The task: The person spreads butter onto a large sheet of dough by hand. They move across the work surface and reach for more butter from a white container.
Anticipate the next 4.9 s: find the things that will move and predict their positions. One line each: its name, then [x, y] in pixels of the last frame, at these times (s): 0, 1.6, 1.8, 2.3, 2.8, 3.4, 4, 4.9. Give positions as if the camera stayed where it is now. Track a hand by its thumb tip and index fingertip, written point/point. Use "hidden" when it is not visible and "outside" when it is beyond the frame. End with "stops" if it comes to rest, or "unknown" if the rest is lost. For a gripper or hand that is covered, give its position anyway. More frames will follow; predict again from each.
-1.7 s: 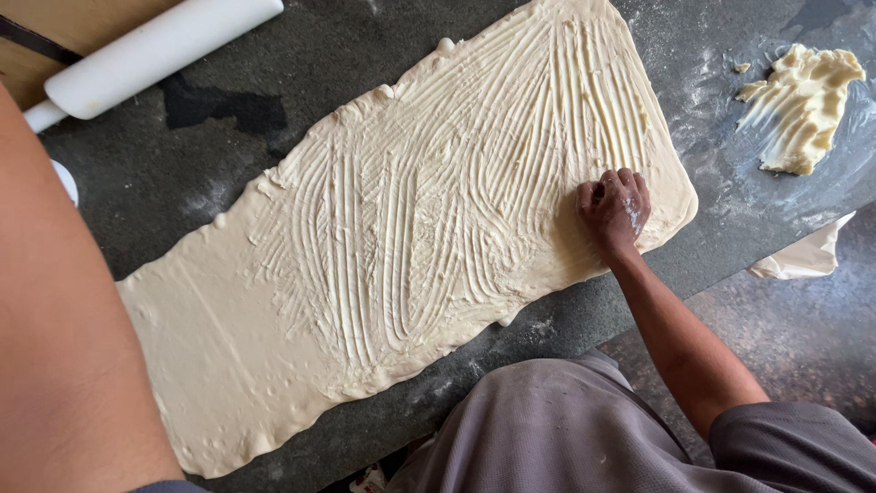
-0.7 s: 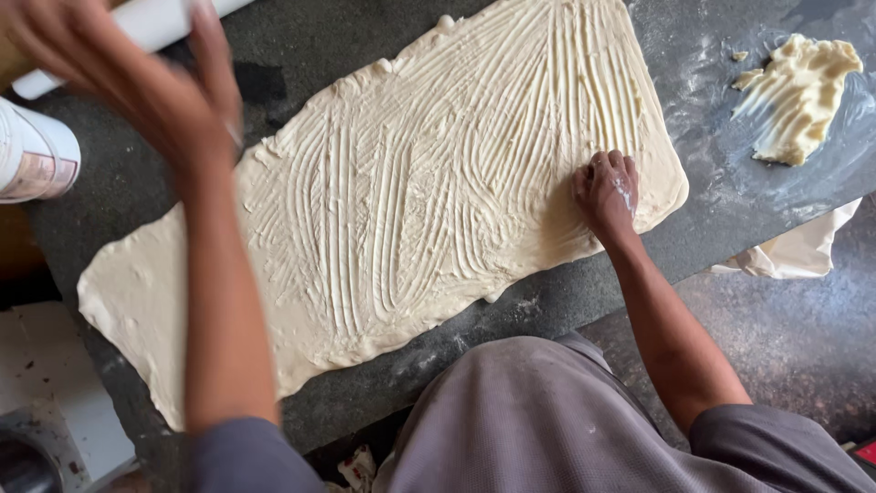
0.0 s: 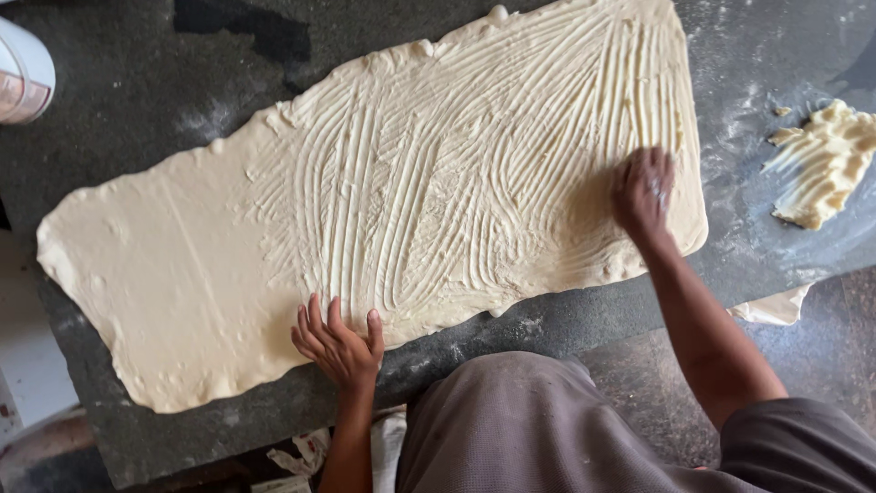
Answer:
left hand: [370, 310]/[334, 299] [356, 302]/[319, 295] [357, 304]/[320, 298] [357, 311]/[318, 302] [361, 305]/[319, 297] [356, 305]/[313, 296] [354, 305]/[311, 296] [365, 277]/[331, 271]
right hand: [628, 162]/[628, 165] [562, 228]/[558, 221] [592, 167]/[591, 159] [623, 86]/[634, 78] [651, 48]/[661, 38] [563, 177]/[561, 167] [633, 210]/[623, 201] [530, 83]/[538, 72]

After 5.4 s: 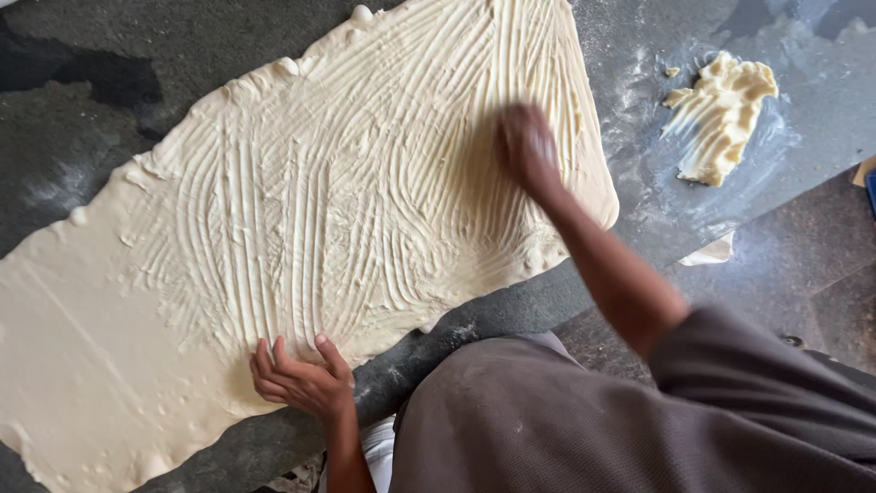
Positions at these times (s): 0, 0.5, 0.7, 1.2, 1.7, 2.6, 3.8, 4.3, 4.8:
small dab of pale yellow butter: hidden hidden [716, 168] [629, 154] [583, 160] hidden hidden [621, 184] [614, 211]
left hand: [316, 336]/[279, 339] [316, 345]/[279, 348] [312, 347]/[273, 350] [312, 354]/[274, 357] [319, 348]/[284, 348] [327, 356]/[292, 357] [329, 347]/[293, 351] [333, 345]/[296, 348] [329, 355]/[290, 359]
right hand: [504, 119]/[502, 120] [717, 121]/[716, 128] [697, 166]/[701, 166] [618, 176]/[619, 172] [572, 174]/[573, 176] [550, 55]/[550, 42] unknown

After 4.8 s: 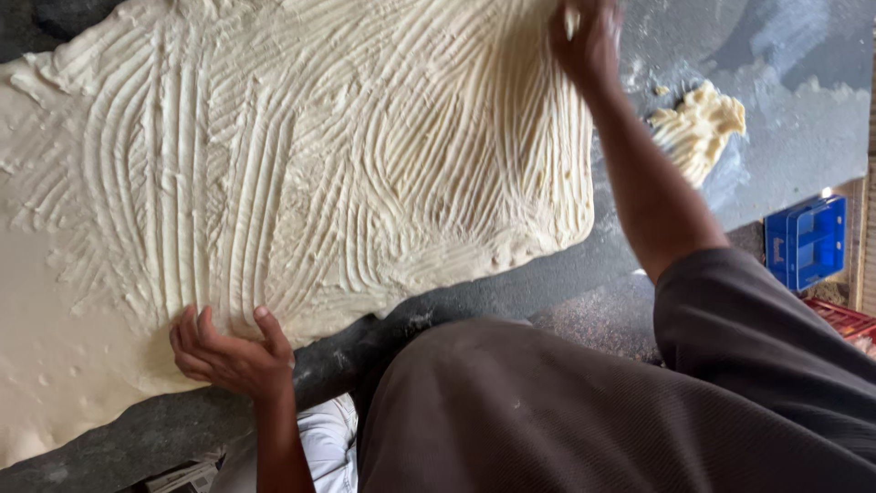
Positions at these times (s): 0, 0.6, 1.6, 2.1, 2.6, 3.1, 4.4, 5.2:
small dab of pale yellow butter: [576, 185] [563, 222] [430, 237] [364, 245] hidden hidden [341, 246] [330, 186]
left hand: [255, 305]/[206, 306] [233, 316]/[178, 319] [108, 390]/[44, 385] [114, 387]/[54, 381] [100, 394]/[38, 393] [124, 357]/[66, 355] [44, 387]/outside [50, 392]/[4, 396]

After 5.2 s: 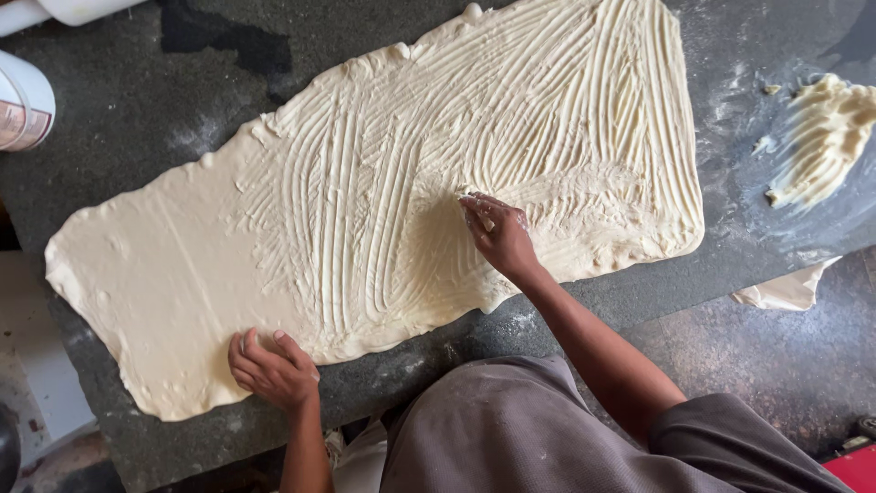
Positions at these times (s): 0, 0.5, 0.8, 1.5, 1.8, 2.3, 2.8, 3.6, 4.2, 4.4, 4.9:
small dab of pale yellow butter: [468, 196] [478, 194] [471, 197] [467, 179] [507, 176] [432, 321] hidden hidden [397, 250] [444, 220] [437, 238]
left hand: [278, 333]/[254, 332] [299, 329]/[267, 329] [235, 332]/[206, 335] [220, 327]/[181, 325] [185, 310]/[148, 308] [182, 321]/[149, 320] [176, 315]/[145, 311] [168, 311]/[136, 312] [170, 309]/[137, 311] [168, 306]/[129, 308] [172, 307]/[123, 315]
right hand: [467, 216]/[462, 202] [473, 211]/[474, 199] [468, 212]/[467, 201] [469, 192]/[467, 182] [500, 185]/[501, 176] [426, 313]/[424, 309] [451, 228]/[449, 225] [442, 201]/[447, 203] [392, 252]/[401, 246] [438, 219]/[447, 214] [425, 234]/[430, 229]

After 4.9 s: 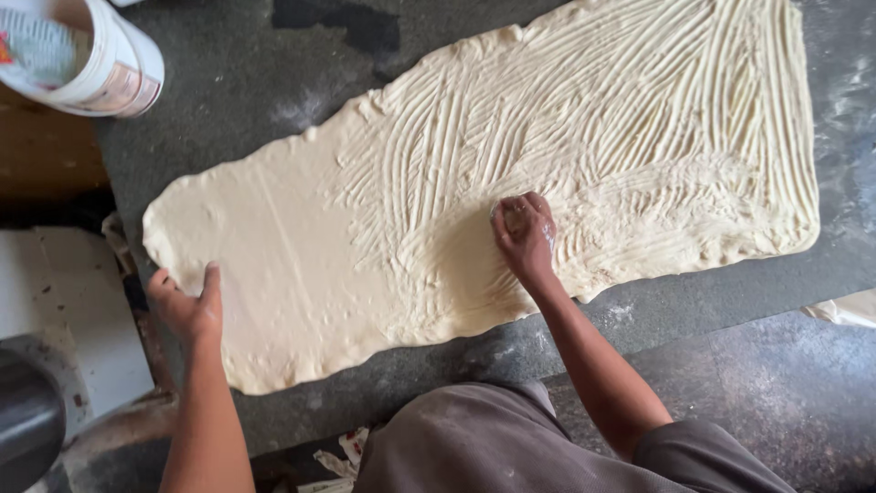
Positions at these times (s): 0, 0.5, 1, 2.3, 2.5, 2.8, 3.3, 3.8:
small dab of pale yellow butter: [509, 216] [509, 206] [441, 263] hidden hidden hidden hidden hidden
left hand: [214, 268]/[164, 270] [223, 265]/[189, 260] [206, 287]/[173, 281] [212, 291]/[183, 293] [211, 298]/[184, 296] [207, 295]/[181, 297] [214, 294]/[189, 294] [218, 300]/[191, 295]
right hand: [498, 210]/[503, 207] [504, 201]/[508, 190] [445, 264]/[447, 253] [402, 283]/[406, 279] [417, 158]/[421, 163] [392, 125]/[398, 118] [412, 120]/[417, 111] [397, 282]/[395, 284]

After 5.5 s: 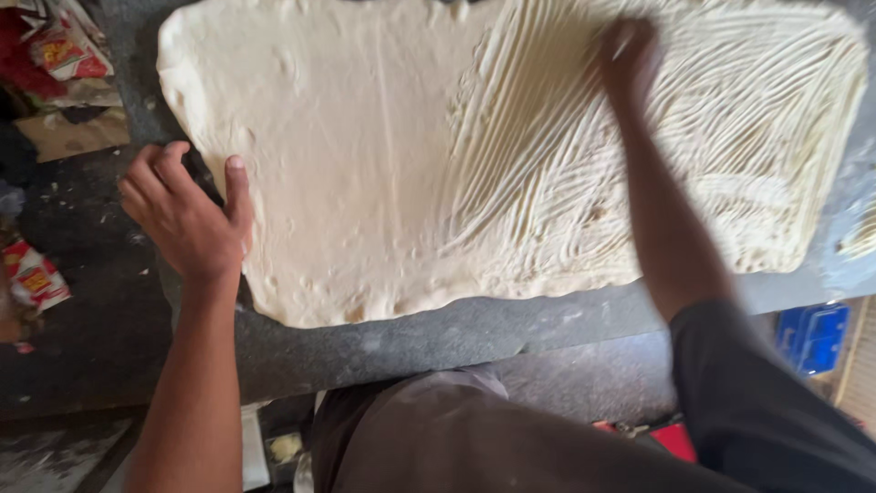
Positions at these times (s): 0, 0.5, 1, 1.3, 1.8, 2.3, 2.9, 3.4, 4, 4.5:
small dab of pale yellow butter: hidden [488, 261] [450, 261] [689, 219] hidden hidden hidden hidden hidden hidden
left hand: [230, 169]/[187, 157] [225, 152]/[177, 143] [228, 135]/[178, 125] [232, 126]/[177, 113] [150, 143]/[91, 134] [116, 153]/[63, 158] [176, 81]/[139, 82] [690, 236]/[689, 208] [735, 201]/[733, 173] [335, 114]/[303, 82]
right hand: [614, 30]/[622, 23] [494, 261]/[495, 254] [455, 288]/[442, 256] [710, 210]/[683, 220] [528, 120]/[499, 79] [504, 96]/[505, 84] [678, 250]/[658, 237] [848, 212]/[857, 219] [800, 218]/[798, 217] [728, 206]/[733, 202]

